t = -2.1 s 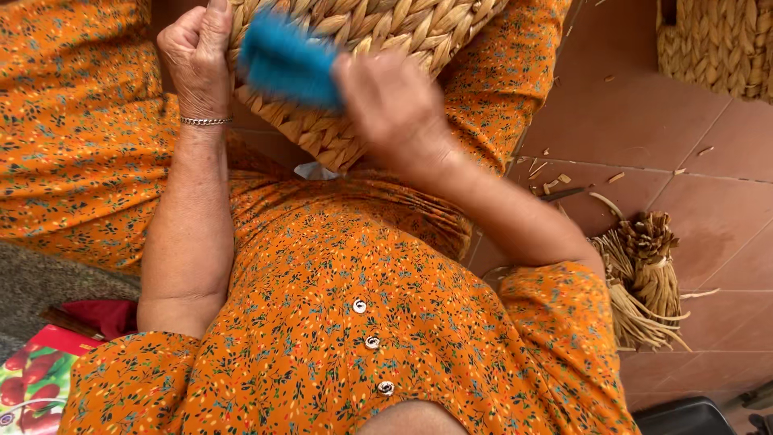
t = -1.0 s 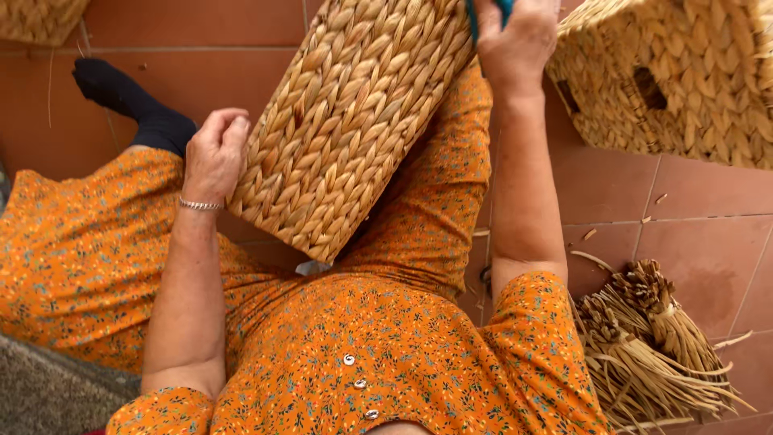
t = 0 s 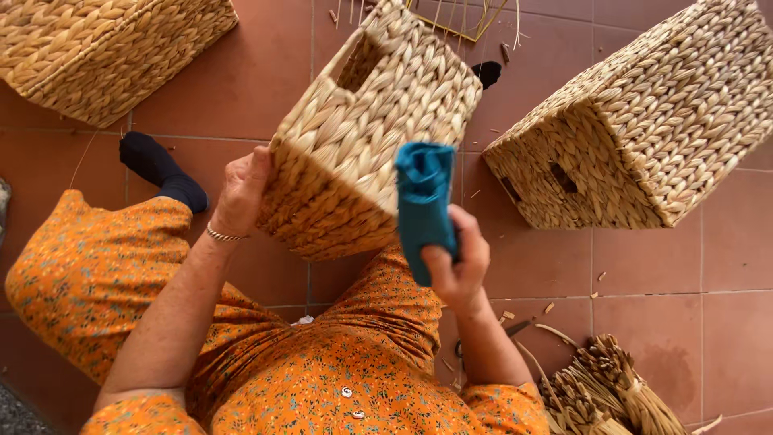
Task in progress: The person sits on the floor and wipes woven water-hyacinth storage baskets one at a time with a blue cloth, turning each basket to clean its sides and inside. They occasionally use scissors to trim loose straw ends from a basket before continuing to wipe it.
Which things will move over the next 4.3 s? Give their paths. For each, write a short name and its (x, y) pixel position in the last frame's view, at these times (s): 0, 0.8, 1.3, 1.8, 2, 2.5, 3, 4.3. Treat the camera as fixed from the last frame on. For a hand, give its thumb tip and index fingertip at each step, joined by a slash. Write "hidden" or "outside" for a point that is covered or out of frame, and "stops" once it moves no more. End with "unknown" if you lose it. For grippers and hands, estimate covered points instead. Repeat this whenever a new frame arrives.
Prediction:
woven water-hyacinth basket: (362, 139) (358, 198) (385, 147) (385, 121) (369, 157) (358, 129) (361, 134) (367, 137)
folded blue cloth: (425, 208) (455, 100) (404, 103) (303, 216) (355, 146) (262, 212) (439, 13) (385, 71)
left hand: (264, 147)/(291, 158) (288, 191)/(308, 197) (315, 129)/(328, 145) (304, 106)/(322, 118) (301, 125)/(310, 137) (272, 122)/(281, 115) (284, 122)/(292, 135) (297, 120)/(306, 139)
right hand: (429, 239)/(442, 206) (444, 132)/(477, 101) (414, 148)/(438, 109) (336, 257)/(342, 212) (379, 189)/(400, 148) (294, 257)/(302, 210) (435, 54)/(468, 40) (413, 114)/(423, 83)

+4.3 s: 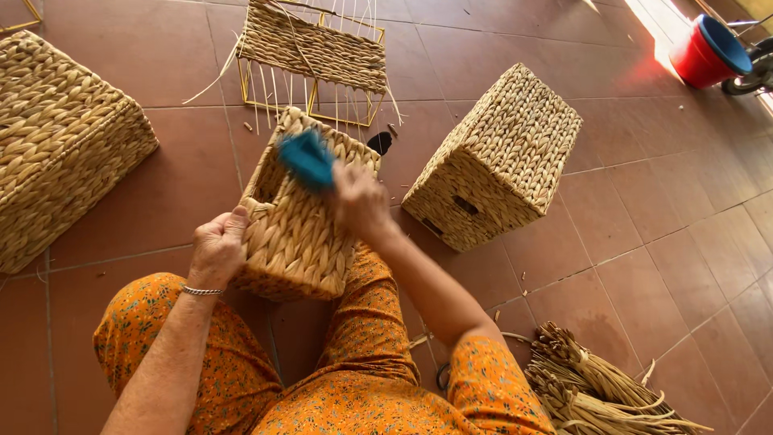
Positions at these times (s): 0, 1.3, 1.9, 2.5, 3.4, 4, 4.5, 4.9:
folded blue cloth: (308, 160) (266, 263) (330, 149) (356, 115) (331, 131) (360, 116) (273, 251) (350, 129)
left hand: (242, 211)/(252, 226) (236, 203)/(250, 216) (257, 212)/(255, 229) (253, 212)/(254, 237) (258, 210)/(260, 227) (259, 211)/(262, 225) (238, 210)/(244, 229) (252, 219)/(258, 233)
right hand: (337, 185)/(339, 161) (305, 290)/(300, 254) (341, 181)/(357, 149) (357, 143)/(378, 120) (337, 161)/(354, 133) (358, 146)/(379, 123) (310, 272)/(307, 238) (354, 160)/(375, 137)

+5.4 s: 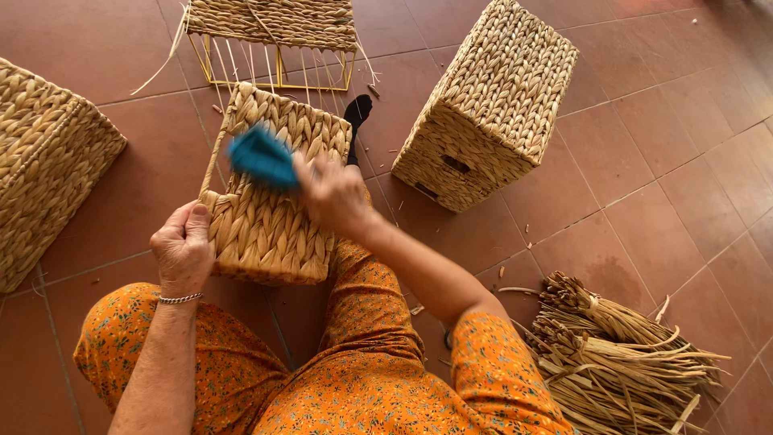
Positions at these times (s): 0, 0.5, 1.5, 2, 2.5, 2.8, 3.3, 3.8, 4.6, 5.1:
woven water-hyacinth basket: (278, 190) (272, 177) (279, 188) (277, 173) (278, 188) (273, 175) (282, 187) (273, 192) (210, 244) (234, 240)
folded blue cloth: (263, 158) (230, 252) (252, 158) (236, 228) (293, 77) (242, 244) (313, 88) (279, 166) (230, 267) (266, 213)
left hand: (202, 206)/(203, 201) (188, 200)/(204, 211) (205, 201)/(217, 216) (194, 197)/(202, 196) (211, 198)/(221, 200) (191, 197)/(203, 201) (212, 207)/(225, 222) (192, 209)/(206, 215) (148, 164)/(158, 193) (105, 229)/(118, 261)
right hand: (299, 182)/(302, 152) (267, 285)/(261, 234) (285, 190)/(287, 150) (276, 255)/(271, 214) (305, 111)/(323, 77) (288, 273)/(279, 231) (322, 121)/(338, 90) (314, 191)/(311, 158) (276, 287)/(268, 240) (294, 238)/(292, 199)

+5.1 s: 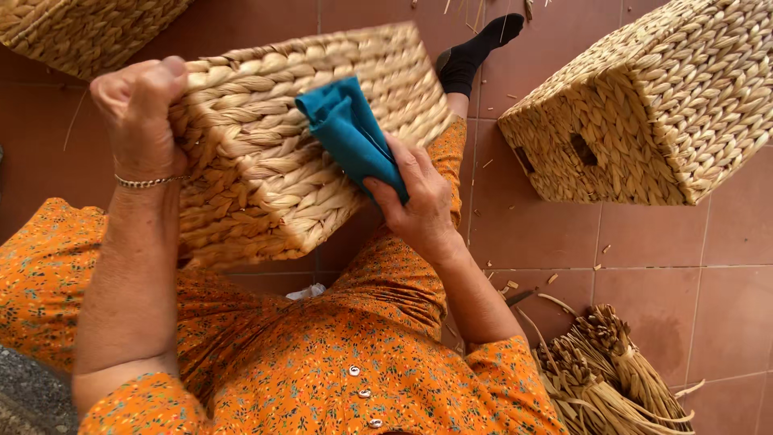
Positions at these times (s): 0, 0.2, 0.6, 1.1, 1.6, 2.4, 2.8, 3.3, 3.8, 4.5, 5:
woven water-hyacinth basket: (302, 145) (365, 113) (356, 136) (350, 135) (331, 149) (341, 102) (341, 102) (356, 121) (351, 136) (349, 140) (348, 127)
folded blue cloth: (350, 135) (304, 150) (314, 152) (305, 125) (395, 65) (331, 100) (360, 46) (357, 103) (295, 208) (346, 81) (349, 86)
left hand: (168, 75)/(174, 119) (219, 153)/(227, 155) (252, 182)/(256, 188) (250, 171)/(247, 195) (248, 172)/(244, 199) (253, 140)/(259, 163) (263, 135)/(270, 158) (261, 157)/(263, 183) (247, 168)/(250, 190) (242, 167)/(251, 178) (246, 163)/(250, 177)
right hand: (369, 178)/(387, 133) (334, 194)/(341, 144) (359, 161)/(340, 141) (324, 165)/(333, 128) (393, 60)/(401, 40) (360, 125)/(356, 96) (373, 88)/(388, 57) (381, 135)/(382, 101) (336, 228)/(319, 205) (372, 109)/(373, 81) (375, 112)/(374, 82)

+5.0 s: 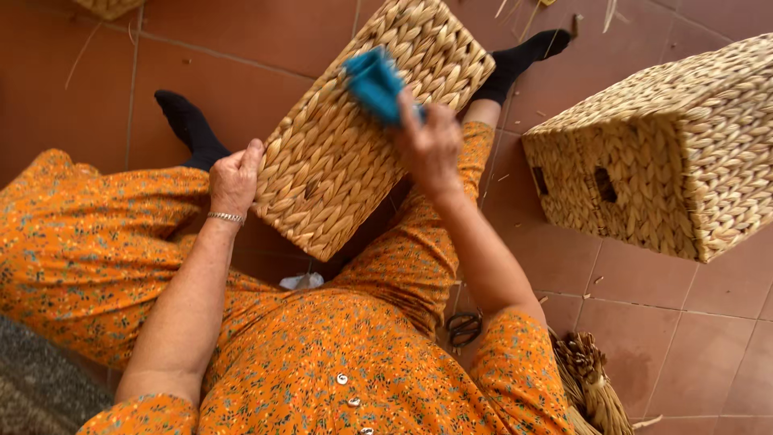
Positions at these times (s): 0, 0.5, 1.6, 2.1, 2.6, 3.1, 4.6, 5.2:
woven water-hyacinth basket: (366, 123) (359, 128) (352, 134) (343, 138) (339, 135) (336, 133) (357, 128) (359, 132)
folded blue cloth: (378, 87) (327, 148) (286, 202) (380, 63) (344, 128) (333, 139) (450, 41) (305, 176)
left hand: (258, 143)/(259, 157) (254, 142)/(255, 152) (265, 129)/(264, 147) (258, 132)/(253, 144) (254, 138)/(258, 148) (245, 140)/(244, 155) (265, 135)/(258, 157) (266, 141)/(272, 154)
right hand: (399, 116)/(405, 88) (360, 178)/(353, 153) (318, 213)/(309, 193) (398, 98)/(410, 72) (370, 151)/(367, 129) (356, 174)/(361, 144) (443, 66)/(473, 36) (341, 191)/(329, 172)

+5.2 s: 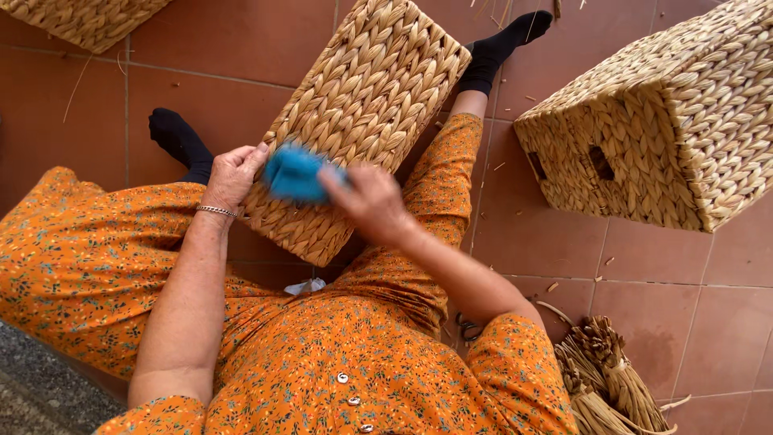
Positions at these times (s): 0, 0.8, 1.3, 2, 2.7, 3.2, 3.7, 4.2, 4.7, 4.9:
woven water-hyacinth basket: (353, 130) (354, 123) (353, 134) (352, 149) (378, 142) (355, 178) (426, 144) (389, 172) (392, 176) (394, 177)
folded blue cloth: (300, 175) (267, 230) (446, 65) (499, 76) (332, 242) (436, 48) (431, 146) (525, 133) stops
left hand: (263, 146)/(270, 159) (228, 129)/(266, 150) (263, 140)/(268, 164) (338, 42)/(340, 71) (279, 171)/(292, 173) (257, 174)/(270, 196) (302, 155)/(308, 185) (336, 174)/(327, 114) (408, 152)/(417, 105) (413, 148)/(422, 101)
right hand: (337, 187)/(322, 169) (310, 245)/(284, 220) (449, 39)/(465, 35) (509, 66)/(499, 64) (374, 290)/(381, 248) (432, 104)/(472, 64) (447, 202)/(481, 168) (517, 160)/(545, 133) (511, 167)/(544, 142) (510, 164)/(548, 140)

